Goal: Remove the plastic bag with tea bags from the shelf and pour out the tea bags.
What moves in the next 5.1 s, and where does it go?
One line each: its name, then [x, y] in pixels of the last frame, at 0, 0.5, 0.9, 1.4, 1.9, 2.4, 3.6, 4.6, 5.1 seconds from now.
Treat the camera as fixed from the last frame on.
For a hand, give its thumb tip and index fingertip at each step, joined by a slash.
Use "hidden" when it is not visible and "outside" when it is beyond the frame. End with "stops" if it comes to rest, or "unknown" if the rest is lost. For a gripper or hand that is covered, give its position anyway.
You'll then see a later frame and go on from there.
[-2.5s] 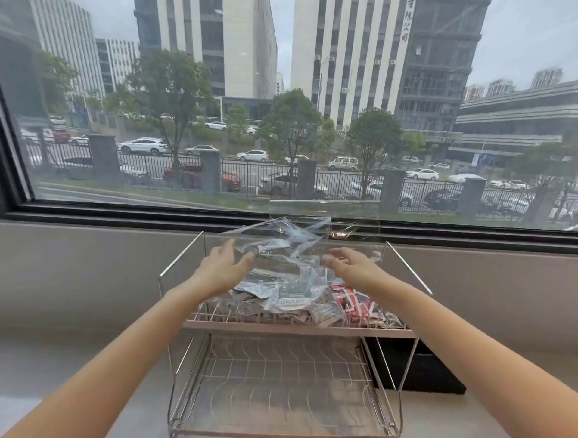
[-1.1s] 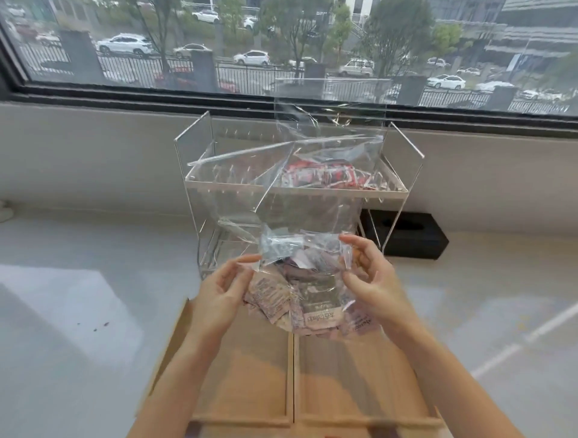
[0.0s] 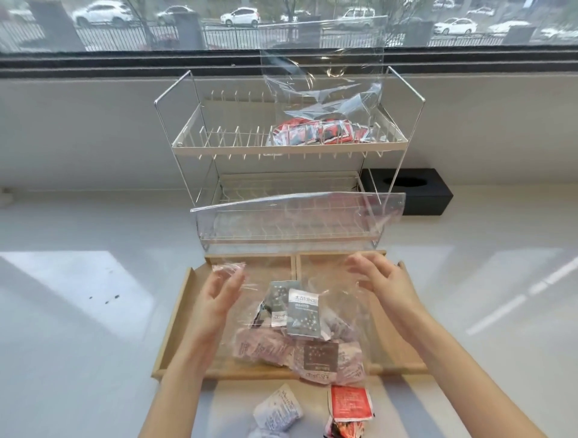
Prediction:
clear plastic bag: [300, 294] [295, 298] [298, 303] [296, 307] [294, 311] [292, 307] [299, 299] [303, 286] [303, 275]
bunch of white and grey tea bags: [298, 336] [296, 339] [295, 344] [293, 345] [291, 347] [290, 348] [295, 345] [300, 345] [302, 347]
left hand: [243, 277]/[244, 266] [223, 240]/[228, 235] [261, 246]/[267, 239] [267, 252]/[247, 245] [267, 262]/[261, 254] [258, 263]/[255, 280] [241, 248]/[244, 261] [230, 239]/[237, 256] [230, 234]/[239, 252]
right hand: [353, 254]/[344, 257] [392, 176]/[377, 175] [277, 204]/[277, 218] [263, 243]/[254, 261] [250, 252]/[244, 267] [272, 197]/[267, 203] [322, 223]/[317, 239] [361, 210]/[371, 236] [374, 153]/[368, 163]

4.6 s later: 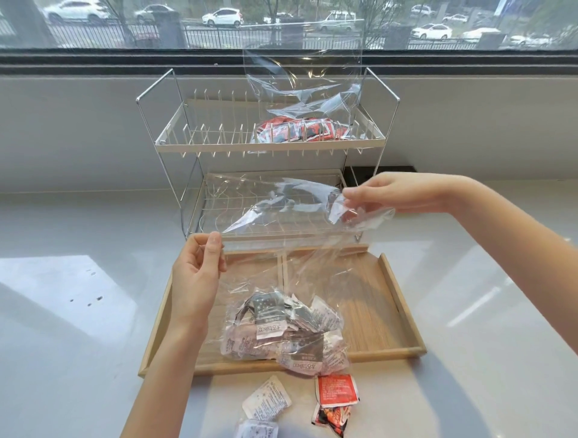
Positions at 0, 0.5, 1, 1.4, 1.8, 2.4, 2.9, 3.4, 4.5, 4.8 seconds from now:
clear plastic bag: [287, 275] [287, 265] [277, 272] [285, 280] [280, 275] [329, 276] [351, 298] [377, 299] [383, 211] [374, 174]
bunch of white and grey tea bags: [285, 331] [286, 333] [286, 330] [290, 333] [288, 329] [324, 311] [336, 324] [334, 312] [334, 291] [339, 304]
left hand: [215, 233]/[223, 249] [215, 228]/[225, 245] [210, 232]/[221, 228] [254, 293]/[229, 276] [263, 344]/[233, 309] [306, 321]/[293, 312] [306, 351]/[304, 328] [308, 296]/[313, 283] [269, 148]/[296, 137] [265, 135]/[282, 114]
right hand: [341, 202]/[351, 227] [352, 148]/[346, 157] [332, 293]/[336, 277] [312, 334]/[319, 313] [316, 333]/[320, 321] [381, 305]/[377, 304] [415, 334]/[407, 326] [438, 271]/[426, 266] [488, 105]/[477, 105] [497, 87]/[498, 73]

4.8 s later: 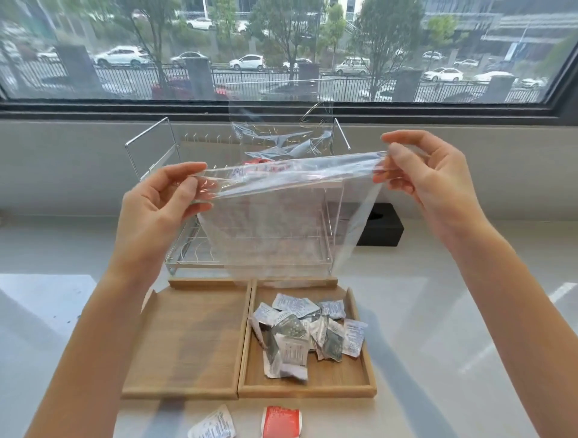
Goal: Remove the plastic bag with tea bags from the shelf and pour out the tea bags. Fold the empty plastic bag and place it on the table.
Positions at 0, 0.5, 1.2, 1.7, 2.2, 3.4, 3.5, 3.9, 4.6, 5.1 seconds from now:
clear plastic bag: [284, 217] [284, 302] [279, 318] [276, 328] [274, 331] [399, 306] [402, 302] [394, 291] [393, 291] [396, 283]
left hand: [194, 183]/[205, 167] [225, 360]/[228, 341] [212, 315]/[212, 313] [225, 297]/[215, 281] [218, 298]/[222, 286] [341, 260]/[340, 249] [352, 260]/[343, 244] [361, 257]/[347, 239] [388, 283]/[372, 261] [387, 273]/[372, 250]
right hand: [388, 149]/[382, 139] [352, 346]/[351, 325] [352, 305]/[348, 302] [332, 290]/[332, 278] [352, 287]/[347, 273] [468, 262]/[459, 259] [465, 261]/[455, 257] [432, 260]/[429, 252] [399, 281]/[401, 262] [397, 274]/[402, 249]

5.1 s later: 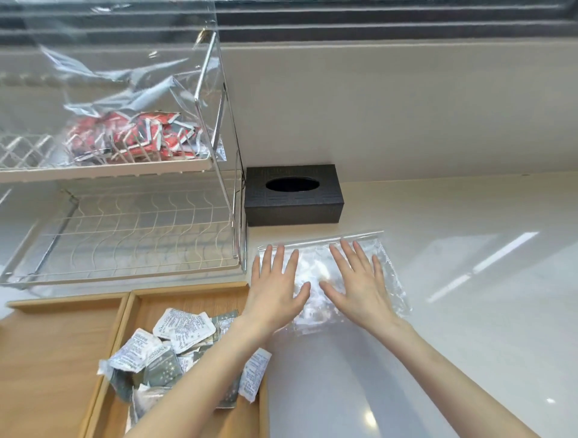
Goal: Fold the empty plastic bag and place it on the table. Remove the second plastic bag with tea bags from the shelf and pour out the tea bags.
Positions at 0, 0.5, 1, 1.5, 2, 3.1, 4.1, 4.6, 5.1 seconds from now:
clear plastic bag: [131, 86] [131, 86] [131, 86] [128, 78] [165, 88] [95, 260] [43, 358] [4, 393] [11, 402]
bunch of red tea bags: [134, 137] [134, 137] [134, 137] [136, 139] [170, 146] [102, 342] outside outside outside
left hand: [307, 276]/[293, 242] [231, 280]/[212, 225] outside outside [85, 117]/[73, 115] outside outside outside outside
right hand: [321, 276]/[332, 239] [261, 283]/[269, 220] [92, 204]/[119, 122] [113, 84]/[156, 81] [159, 116]/[174, 116] [47, 366]/[63, 360] [41, 250]/[66, 218] outside outside

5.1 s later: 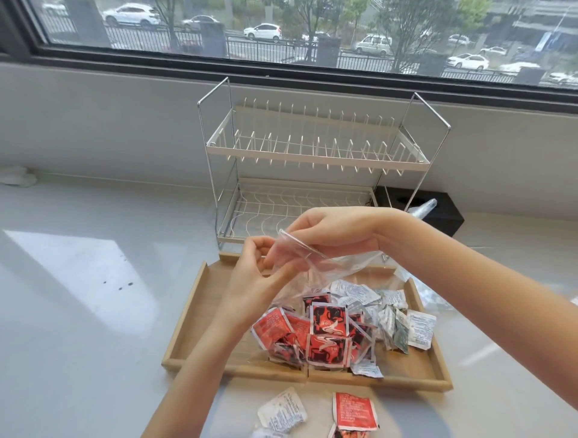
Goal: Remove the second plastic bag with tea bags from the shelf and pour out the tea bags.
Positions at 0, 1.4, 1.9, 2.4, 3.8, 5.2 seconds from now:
clear plastic bag: [314, 294] [317, 283] [323, 279] [327, 282] [310, 270] [260, 299]
bunch of red tea bags: [310, 334] [311, 337] [312, 337] [312, 338] [311, 335] [258, 339]
left hand: [308, 263]/[283, 243] [288, 265]/[289, 283] [281, 257]/[283, 275] [271, 250]/[275, 269] [263, 274]/[256, 259] [209, 347]/[193, 328]
right hand: [278, 247]/[271, 271] [308, 195]/[297, 216] [346, 196]/[345, 204] [391, 227]/[390, 238] [364, 300]/[361, 288] [305, 336]/[316, 321]

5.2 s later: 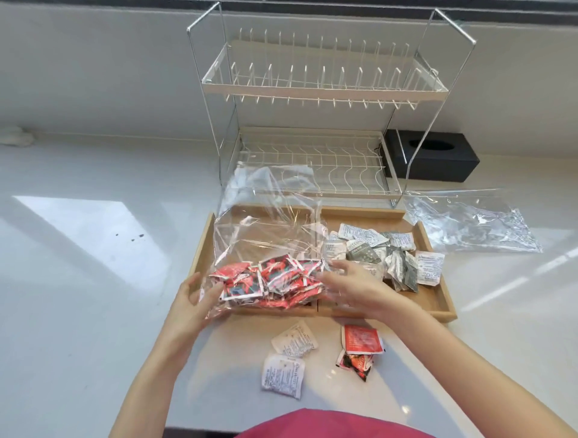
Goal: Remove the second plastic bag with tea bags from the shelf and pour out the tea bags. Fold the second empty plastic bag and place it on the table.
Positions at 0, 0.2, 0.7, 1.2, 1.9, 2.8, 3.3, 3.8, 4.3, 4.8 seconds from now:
clear plastic bag: [268, 242] [271, 242] [261, 245] [259, 215] [255, 126] [326, 51] [327, 232] [335, 257] [349, 266] [369, 269]
bunch of red tea bags: [268, 282] [271, 275] [266, 262] [263, 237] [264, 258] stops
left hand: [222, 286]/[205, 271] [214, 293]/[218, 268] [176, 260]/[201, 258] [144, 181]/[163, 170] [100, 63]/[122, 44] [168, 26]/outside [248, 265]/[263, 256] [244, 262]/[257, 251] [284, 229]/[294, 242] [288, 246]/[299, 252]
right hand: [314, 275]/[324, 263] [321, 277]/[327, 257] [329, 234]/[326, 229] [342, 158]/[331, 160] [373, 42]/[355, 36] [472, 8]/outside [399, 268]/[390, 260] [424, 252]/[417, 247] [420, 220]/[408, 226] [443, 220]/[437, 221]

